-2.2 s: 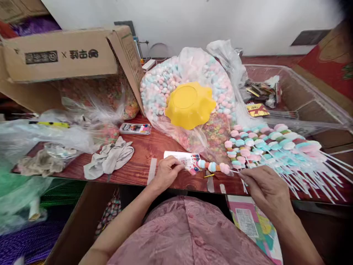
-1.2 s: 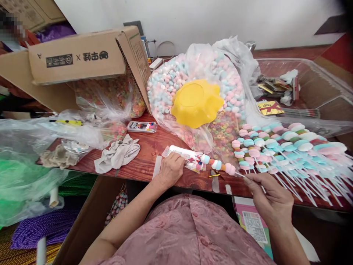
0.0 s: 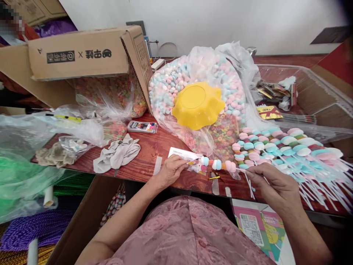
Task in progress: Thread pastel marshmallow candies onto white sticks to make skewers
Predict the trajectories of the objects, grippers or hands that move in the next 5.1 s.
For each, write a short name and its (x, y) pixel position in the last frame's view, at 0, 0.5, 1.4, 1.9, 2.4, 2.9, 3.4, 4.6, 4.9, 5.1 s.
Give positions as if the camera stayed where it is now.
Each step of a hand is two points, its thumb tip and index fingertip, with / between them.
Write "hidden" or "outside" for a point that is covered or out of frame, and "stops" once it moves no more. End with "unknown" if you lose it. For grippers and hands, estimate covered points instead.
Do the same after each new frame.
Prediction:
pink and blue marshmallow skewer: (217, 165) (219, 164) (204, 170) (197, 176) (196, 180) (192, 182) (191, 172) (199, 183) (199, 186) (202, 179)
clear printed candy sleeve: (191, 164) (192, 165) (192, 168) (190, 177) (192, 181) (189, 177) (186, 173) (194, 185) (198, 186) (201, 180)
left hand: (187, 165)/(190, 164) (188, 166)/(186, 168) (194, 174)/(195, 164) (205, 194)/(194, 180) (208, 203)/(203, 188) (201, 200)/(204, 174) (181, 172)/(182, 171) (200, 207)/(198, 192) (217, 210)/(215, 196) (215, 190)/(209, 189)
right hand: (248, 174)/(246, 176) (250, 175)/(247, 176) (234, 174)/(229, 177) (230, 176)/(222, 180) (223, 180)/(218, 185) (204, 178)/(203, 183) (219, 172)/(216, 177) (217, 174)/(221, 181) (208, 184)/(206, 186) (221, 171)/(218, 177)

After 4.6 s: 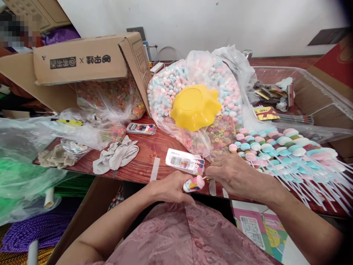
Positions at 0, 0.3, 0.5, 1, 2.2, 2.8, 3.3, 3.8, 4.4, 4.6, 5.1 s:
pink and blue marshmallow skewer: (195, 183) (195, 186) (197, 180) (196, 177) (202, 182) (195, 188) (189, 192) (183, 178) (187, 180) (186, 178) (190, 182)
clear printed candy sleeve: (190, 185) (194, 186) (196, 180) (194, 180) (199, 186) (192, 190) (187, 193) (182, 179) (185, 183) (185, 181) (188, 185)
left hand: (196, 207)/(195, 193) (212, 210)/(210, 196) (210, 190)/(205, 189) (206, 163)/(204, 172) (218, 171)/(206, 180) (211, 182)/(209, 188) (219, 189)/(210, 194) (195, 165)/(190, 173) (195, 167)/(190, 175) (195, 167)/(189, 176) (200, 168)/(194, 177)
right hand: (212, 175)/(216, 181) (204, 185)/(202, 186) (215, 171)/(213, 177) (219, 164)/(214, 157) (234, 173)/(226, 168) (216, 177)/(219, 186) (219, 181)/(220, 188) (232, 181)/(225, 182) (215, 172)/(211, 176) (217, 171)/(212, 174) (216, 175)/(212, 177)

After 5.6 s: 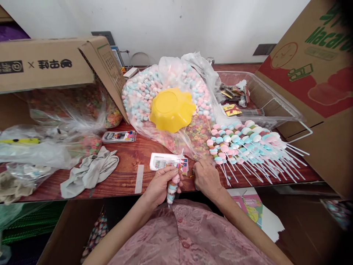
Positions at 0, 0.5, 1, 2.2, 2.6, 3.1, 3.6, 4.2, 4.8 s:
pink and blue marshmallow skewer: (173, 185) (184, 190) (190, 194) (178, 188) (180, 184) (182, 183) (180, 207) (179, 209) (179, 172)
clear printed candy sleeve: (172, 188) (182, 194) (196, 195) (177, 192) (181, 184) (183, 186) (177, 209) (176, 207) (179, 172)
gold twist tie: (192, 175) (191, 174) (196, 192) (178, 173) (177, 172) (185, 178) (191, 198) (198, 223) (180, 177)
left hand: (180, 171)/(178, 179) (193, 176)/(192, 182) (197, 195)/(197, 203) (185, 173)/(181, 186) (186, 177)/(181, 190) (187, 177)/(184, 190) (197, 201)/(193, 207) (197, 219)/(196, 220) (188, 186)/(183, 182)
right hand: (198, 168)/(196, 171) (199, 173)/(194, 174) (196, 185)/(196, 186) (189, 177)/(181, 172) (191, 180)/(183, 170) (192, 183)/(193, 183) (203, 199)/(199, 205) (206, 215)/(198, 216) (197, 179)/(192, 183)

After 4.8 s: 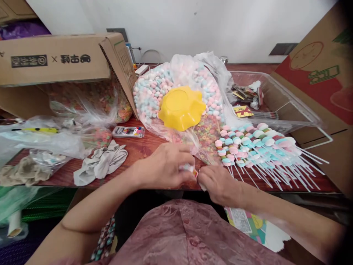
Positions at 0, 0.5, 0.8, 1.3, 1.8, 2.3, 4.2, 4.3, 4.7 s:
pink and blue marshmallow skewer: (188, 169) (200, 177) (194, 161) (144, 194) hidden hidden hidden hidden hidden
clear printed candy sleeve: (188, 169) (199, 182) (194, 162) (143, 195) hidden hidden hidden hidden hidden
gold twist tie: (195, 173) (200, 162) (184, 174) (154, 197) hidden hidden hidden hidden hidden
pink, white and blue marshmallow skewer: hidden hidden hidden hidden hidden (244, 155) (237, 143) (223, 144) (179, 147)
left hand: (198, 184)/(192, 180) (197, 162)/(197, 149) (196, 165)/(201, 162) (144, 193)/(150, 197) (164, 180)/(170, 177) (173, 165)/(177, 165) (176, 162)/(178, 164) stops
right hand: (205, 178)/(200, 182) (200, 161)/(205, 168) (201, 159)/(201, 164) (183, 184)/(184, 188) (189, 187)/(186, 193) (255, 165)/(250, 164) (255, 165)/(254, 165) unknown

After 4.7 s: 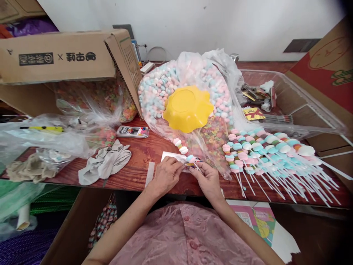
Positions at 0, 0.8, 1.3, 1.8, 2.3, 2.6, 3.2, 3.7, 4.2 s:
pink, white and blue marshmallow skewer: (184, 150) (186, 151) (218, 169) (208, 177) (204, 181) (201, 182) (198, 184) (199, 190) (202, 189)
clear printed candy sleeve: (184, 163) (182, 166) (187, 168) (187, 170) (190, 175) (187, 178) (189, 185) (195, 189) (199, 191)
left hand: (182, 167)/(183, 168) (182, 168)/(181, 172) (180, 168)/(179, 170) (182, 170)/(181, 172) (188, 176)/(187, 177) (192, 182)/(194, 172) (193, 198)/(189, 186) (204, 204)/(196, 192) (212, 217)/(207, 191)
right hand: (189, 168)/(189, 166) (191, 169)/(189, 170) (234, 185)/(229, 180) (235, 192)/(229, 189) (231, 193)/(225, 191) (231, 194)/(225, 190) (226, 190)/(222, 186) (230, 196)/(225, 203) (227, 190)/(220, 195)

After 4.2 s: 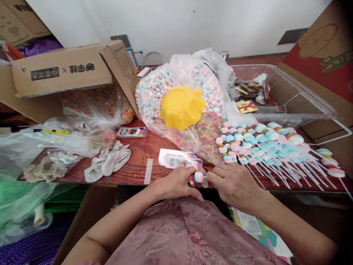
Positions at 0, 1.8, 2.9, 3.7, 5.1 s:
pink, white and blue marshmallow skewer: (195, 178) (186, 173) (177, 177) (167, 194) (179, 178)
clear printed candy sleeve: (191, 180) (186, 175) (176, 180) (164, 196) (177, 182)
left hand: (204, 203)/(201, 180) (195, 174)/(196, 175) (187, 163)/(183, 175) (183, 185)/(177, 193) (186, 166)/(184, 171)
right hand: (216, 177)/(211, 182) (204, 158)/(199, 160) (196, 166)/(187, 162) (187, 185)/(178, 183) (223, 178)/(220, 180)

